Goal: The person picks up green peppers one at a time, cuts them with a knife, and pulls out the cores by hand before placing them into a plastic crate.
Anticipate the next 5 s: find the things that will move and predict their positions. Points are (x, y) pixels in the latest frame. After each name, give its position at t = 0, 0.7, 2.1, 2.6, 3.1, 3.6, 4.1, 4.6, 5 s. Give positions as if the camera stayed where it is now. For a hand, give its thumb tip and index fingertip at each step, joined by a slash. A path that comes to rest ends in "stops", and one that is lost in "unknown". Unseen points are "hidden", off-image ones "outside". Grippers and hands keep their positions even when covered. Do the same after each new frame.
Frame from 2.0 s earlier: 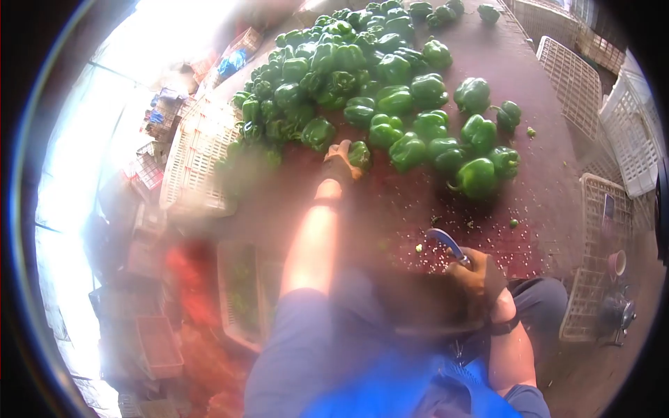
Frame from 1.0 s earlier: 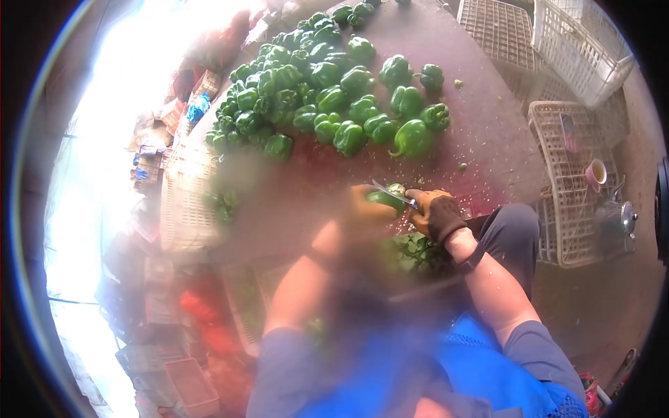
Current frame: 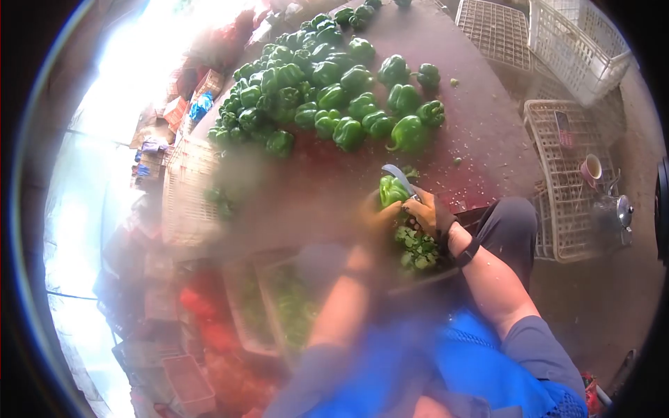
curved knife: (405, 183) (400, 202) (423, 186) (420, 170) (420, 171) (421, 168) (407, 178) (406, 183) (398, 192)
small green pepper: (393, 192) (381, 196) (395, 205) (388, 190) (391, 192) (401, 192) (389, 197) (352, 202) (226, 259)
left hand: (397, 203)/(390, 189) (376, 195)/(375, 194) (389, 211)/(402, 197) (390, 191)/(385, 186) (405, 203)/(401, 194) (410, 211)/(396, 198) (391, 211)/(388, 194) (354, 212)/(350, 197) (221, 267)/(222, 258)
right hand: (406, 203)/(397, 192) (403, 215)/(407, 194) (410, 202)/(406, 196) (409, 193)/(407, 187) (405, 198)/(403, 190) (404, 194)/(400, 187) (400, 218)/(394, 205) (401, 213)/(397, 195) (402, 222)/(396, 209)

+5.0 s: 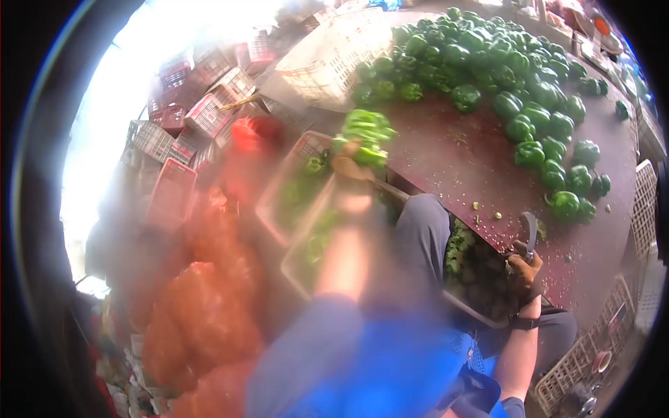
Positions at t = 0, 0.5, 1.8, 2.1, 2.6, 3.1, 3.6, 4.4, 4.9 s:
curved knife: (531, 236) (507, 255) (543, 226) (528, 238) (556, 239) (562, 248) (564, 244) stops
green bell pepper: (529, 155) (529, 155) (529, 223) (532, 215) (536, 238) (532, 243) (535, 245) (526, 258) (522, 256)
left hand: (355, 140)/(359, 133) (349, 157)/(351, 157) (531, 236)/(528, 209) (537, 219)/(529, 206) (536, 240)/(537, 230) (527, 245)/(533, 240) (536, 274)/(538, 235) (525, 254)/(532, 239) (522, 256)/(534, 255)
right hand: (514, 258)/(516, 244) (500, 271)/(500, 267) (540, 242)/(548, 233) (525, 250)/(530, 244) (536, 251)/(542, 238) (539, 259)/(541, 246) (541, 248)/(543, 244) (538, 261)/(547, 239) (534, 257)/(539, 245)

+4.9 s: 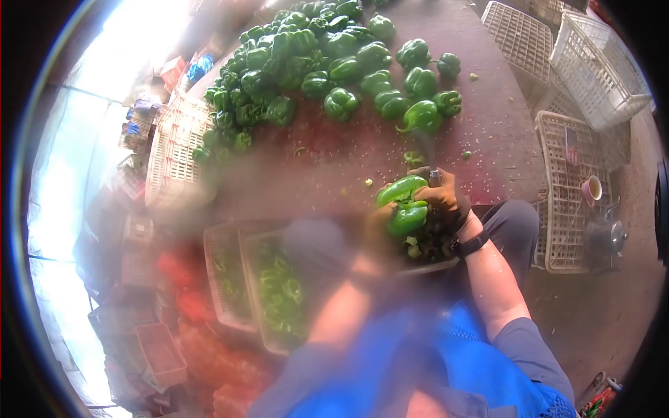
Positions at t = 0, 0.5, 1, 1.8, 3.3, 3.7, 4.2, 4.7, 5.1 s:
curved knife: (431, 158) (421, 159) (444, 150) (405, 176) (472, 139) (466, 141) (441, 136) (439, 140) (427, 153)
green bell pepper: (403, 204) (406, 203) (402, 200) (223, 235) hidden hidden hidden hidden hidden
large bright green pepper: (422, 117) (422, 117) (422, 117) (422, 117) (422, 117) (424, 124) (425, 134) (422, 135) (420, 125)
left hand: (395, 209)/(415, 192) (399, 208)/(396, 192) (396, 203)/(405, 189) (207, 242)/(213, 224) (429, 154)/(422, 135) (429, 130)/(411, 111) (423, 146)/(414, 131) (419, 148)/(408, 133) (424, 140)/(414, 134)
right hand: (415, 194)/(413, 179) (412, 192)/(415, 180) (419, 182)/(422, 169) (405, 204)/(404, 196) (462, 157)/(459, 148) (457, 160)/(457, 151) (443, 152)/(444, 143) (436, 153)/(440, 145) (431, 163)/(434, 154)

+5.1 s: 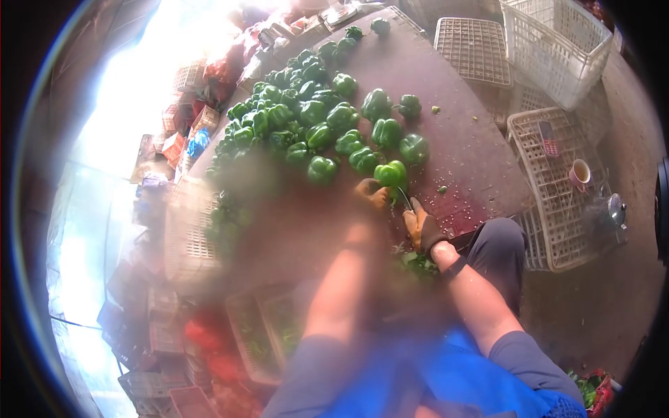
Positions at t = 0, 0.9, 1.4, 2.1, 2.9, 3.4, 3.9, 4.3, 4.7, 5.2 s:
curved knife: (405, 199) (412, 190) (420, 208) (426, 183) (399, 209) (404, 207) (420, 193) (419, 194) (417, 193) (385, 224)
large bright green pepper: (390, 176) (392, 214) (390, 227) (398, 221) (391, 239) (396, 235) (395, 232) (332, 249) (232, 324) hidden
pale pepper core: hidden hidden hidden hidden hidden hidden (420, 212) (421, 217) (419, 216) (388, 246)
left hand: (395, 189)/(386, 186) (392, 217)/(388, 203) (380, 231)/(390, 215) (415, 246)/(385, 213) (381, 232)/(384, 225) (390, 231)/(386, 225) (385, 230)/(382, 226) (315, 252)/(320, 236) (227, 337)/(237, 320) (333, 273)/(333, 261)
right hand: (408, 207)/(413, 197) (402, 221)/(402, 218) (408, 234)/(403, 226) (407, 213)/(408, 210) (401, 232)/(405, 229) (408, 230)/(416, 224) (413, 215)/(419, 211) (417, 222)/(420, 215) (416, 222)/(419, 214) (387, 254)/(391, 238)

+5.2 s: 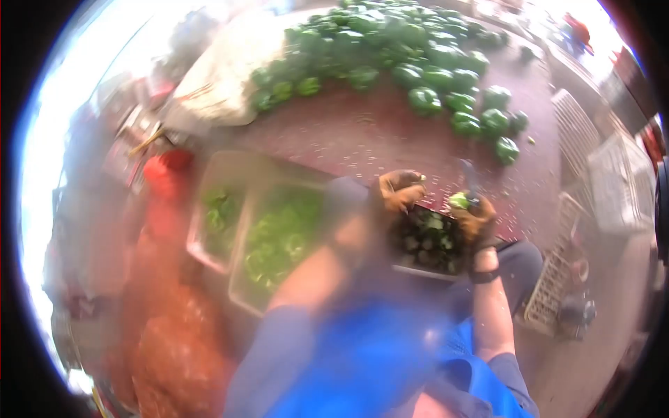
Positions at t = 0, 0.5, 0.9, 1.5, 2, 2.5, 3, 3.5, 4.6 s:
curved knife: (470, 183) (465, 193) (478, 193) (456, 207) (466, 189) (479, 181) (481, 184) (482, 186) (490, 184)
lobed green bell pepper: (424, 101) (424, 101) (424, 101) (424, 101) (424, 101) (430, 113) (466, 183) (470, 182) (470, 196)
left hand: (421, 188)/(420, 178) (462, 207)/(462, 202) (451, 208)/(456, 203) (293, 169)/(295, 166) (391, 124)/(382, 100) (429, 118)/(427, 101) (466, 194)/(459, 168) (475, 192)/(463, 169) (468, 205)/(465, 178)
right hand: (455, 207)/(463, 197) (456, 219)/(459, 205) (463, 219)/(464, 211) (454, 231)/(452, 222) (460, 208)/(460, 208) (474, 198)/(472, 195) (477, 198)/(477, 193) (482, 206)/(489, 193) (472, 209)/(483, 188)

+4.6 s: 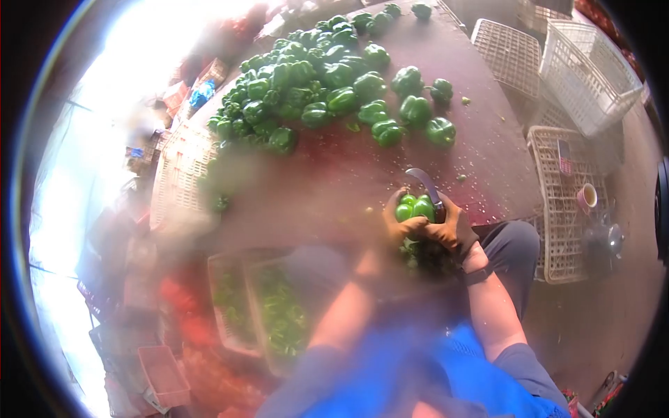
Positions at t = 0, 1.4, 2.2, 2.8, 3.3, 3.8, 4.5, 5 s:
curved knife: (429, 187) (447, 195) hidden hidden (422, 194) (418, 201) (456, 174) (467, 170)
lobed green bell pepper: (415, 210) (421, 198) (420, 199) (410, 204) (337, 223) hidden hidden hidden
left hand: (417, 219)/(405, 192) (421, 219)/(420, 197) (424, 226)/(424, 206) (405, 212)/(384, 183) (330, 221)/(337, 202) (242, 255)/(249, 253) (404, 111)/(387, 95) (418, 87)/(395, 69)
right hand: (418, 224)/(426, 192) (431, 197)/(431, 190) (428, 208)/(428, 194) (421, 208)/(426, 193) (418, 218)/(409, 203) (416, 210)/(412, 200) (445, 194)/(439, 187) (458, 189)/(452, 186)

